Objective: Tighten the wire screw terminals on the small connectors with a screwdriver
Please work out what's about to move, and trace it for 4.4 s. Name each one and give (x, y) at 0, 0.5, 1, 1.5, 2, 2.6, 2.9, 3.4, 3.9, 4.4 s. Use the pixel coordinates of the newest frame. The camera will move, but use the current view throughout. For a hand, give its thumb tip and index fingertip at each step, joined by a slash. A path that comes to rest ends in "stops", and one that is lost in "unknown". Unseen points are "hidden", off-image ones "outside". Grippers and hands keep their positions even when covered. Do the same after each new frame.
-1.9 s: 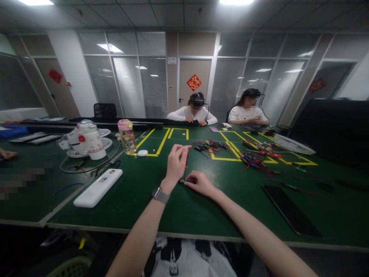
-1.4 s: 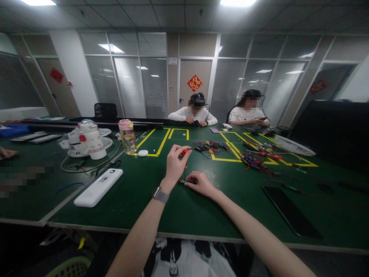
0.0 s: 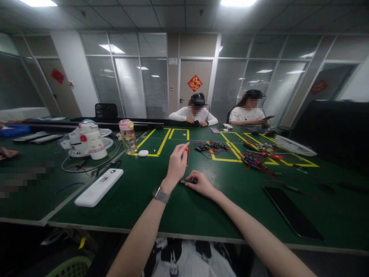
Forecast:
left hand: (186, 150)/(192, 144) (190, 151)/(192, 147) (191, 153)/(194, 150) (186, 151)/(194, 146) (194, 154)/(195, 150) (193, 153)/(195, 149) (188, 151)/(194, 145) (192, 153)/(193, 151) (190, 153)/(193, 148) (187, 151)/(192, 145)

